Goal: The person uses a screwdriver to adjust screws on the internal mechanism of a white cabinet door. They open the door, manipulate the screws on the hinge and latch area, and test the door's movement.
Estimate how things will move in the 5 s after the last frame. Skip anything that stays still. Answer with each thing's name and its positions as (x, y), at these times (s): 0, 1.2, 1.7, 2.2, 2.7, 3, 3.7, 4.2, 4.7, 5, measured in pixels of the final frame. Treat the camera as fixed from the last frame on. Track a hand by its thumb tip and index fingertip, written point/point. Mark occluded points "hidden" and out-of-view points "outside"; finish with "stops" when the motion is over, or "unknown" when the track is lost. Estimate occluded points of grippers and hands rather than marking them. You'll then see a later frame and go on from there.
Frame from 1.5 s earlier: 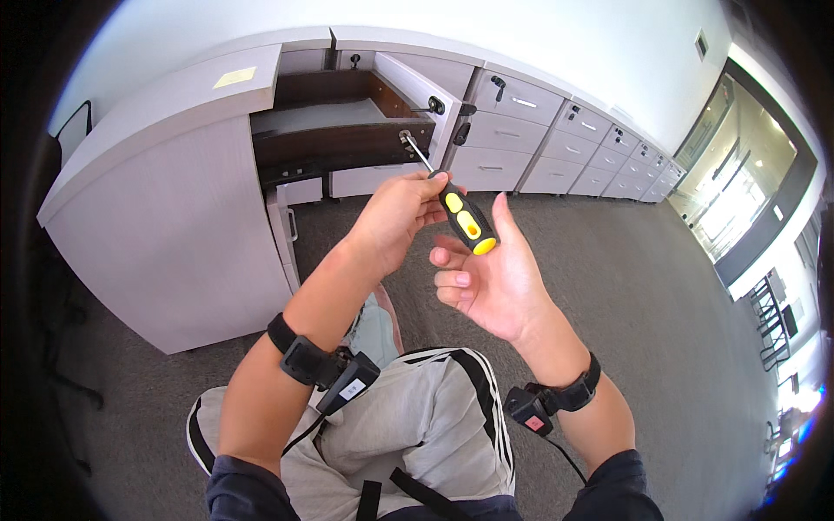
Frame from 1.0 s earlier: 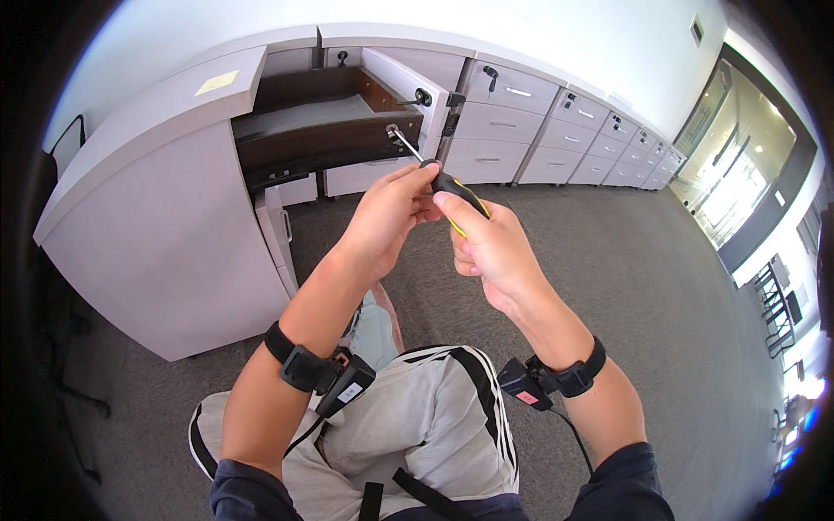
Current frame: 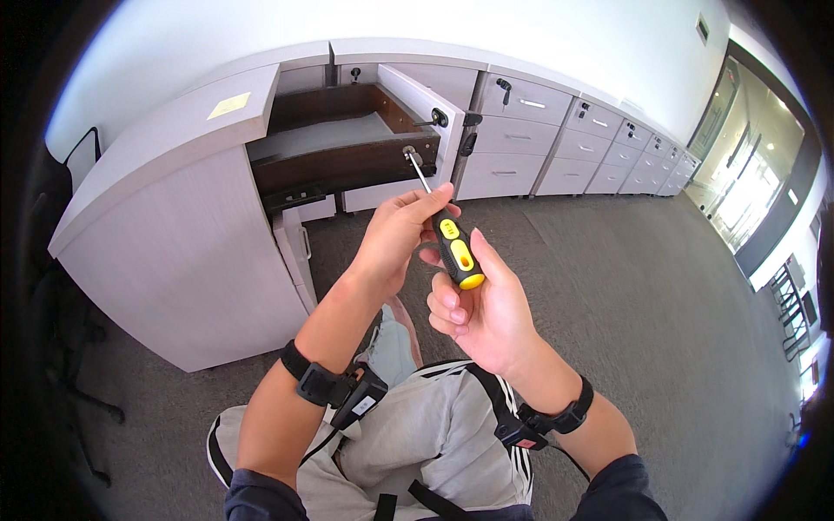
black and yellow screwdriver: (448, 234) (457, 224) (460, 217) (458, 210) (473, 208) (480, 201) (463, 218) (464, 232) (454, 233) (454, 230)
left hand: (446, 181)/(450, 203) (443, 176)/(456, 190) (441, 172)/(461, 191) (440, 177)/(458, 192) (460, 174)/(470, 188) (462, 167)/(478, 183) (438, 172)/(467, 182) (451, 184)/(461, 195) (452, 181)/(444, 199) (454, 177)/(446, 195)
right hand: (480, 230)/(424, 254) (441, 249)/(472, 214) (482, 202)/(442, 222) (450, 229)/(467, 232) (505, 221)/(475, 237) (511, 198)/(476, 231) (494, 217)/(472, 258) (457, 259)/(481, 231) (486, 230)/(430, 257) (483, 223)/(433, 248)

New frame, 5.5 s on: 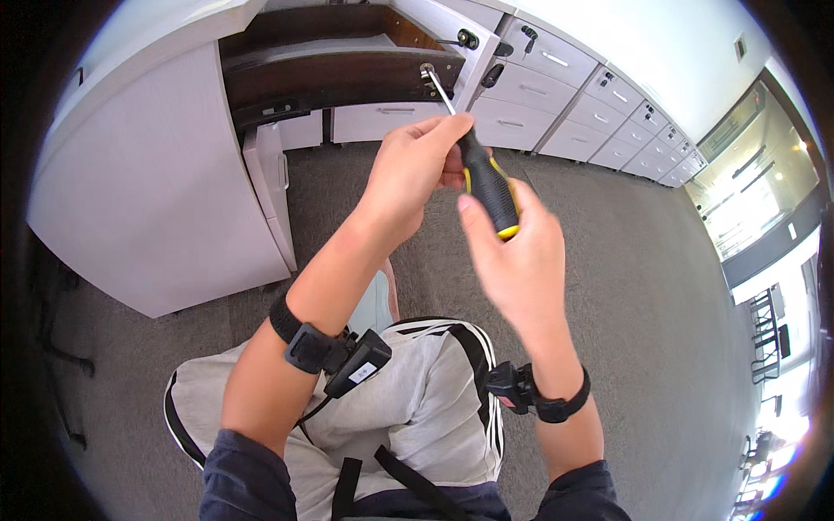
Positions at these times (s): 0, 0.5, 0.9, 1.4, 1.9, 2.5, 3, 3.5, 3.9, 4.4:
black and yellow screwdriver: (481, 176) (482, 165) (474, 176) (481, 175) (481, 163) (483, 156) (477, 154) (490, 155) (488, 151) (483, 146)
left hand: (472, 113)/(480, 133) (486, 106)/(477, 133) (487, 117)/(469, 145) (494, 112)/(470, 147) (477, 106)/(483, 132) (456, 106)/(491, 120) (471, 102)/(488, 120) (473, 105)/(498, 118) (464, 110)/(491, 118) (454, 112)/(486, 120)
right hand: (464, 199)/(491, 196) (534, 179)/(450, 191) (521, 190)/(424, 214) (519, 178)/(463, 193) (484, 162)/(459, 196) (474, 185)/(507, 195) (456, 177)/(502, 173) (519, 142)/(474, 186) (501, 152)/(482, 195) (475, 172)/(508, 200)

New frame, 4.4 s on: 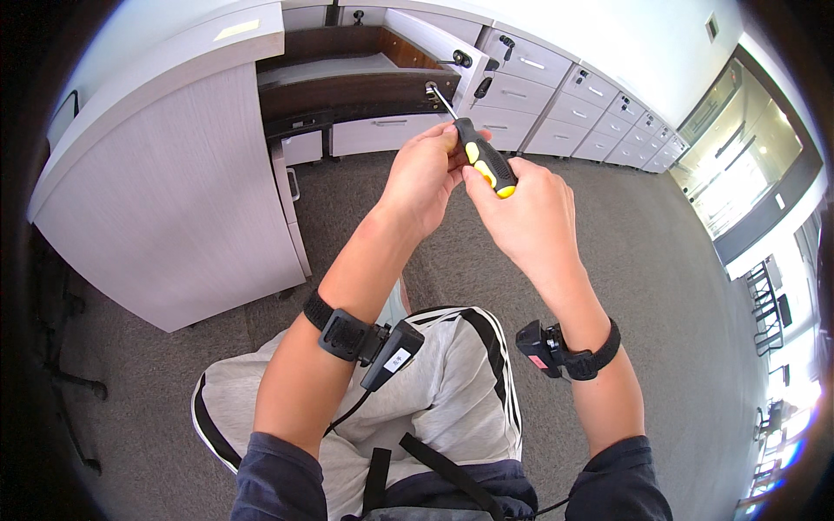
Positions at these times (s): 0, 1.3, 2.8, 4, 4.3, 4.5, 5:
left hand: (451, 122)/(477, 127) (475, 121)/(489, 132) (474, 115)/(491, 130) (423, 95)/(413, 96) (415, 88)/(416, 75) (414, 90)/(414, 81) (408, 87)/(411, 74)
right hand: (474, 170)/(502, 192) (470, 180)/(503, 171) (499, 171)/(511, 141) (485, 199)/(502, 158) (471, 184)/(491, 157) (468, 175)/(493, 154) (458, 170)/(495, 146)

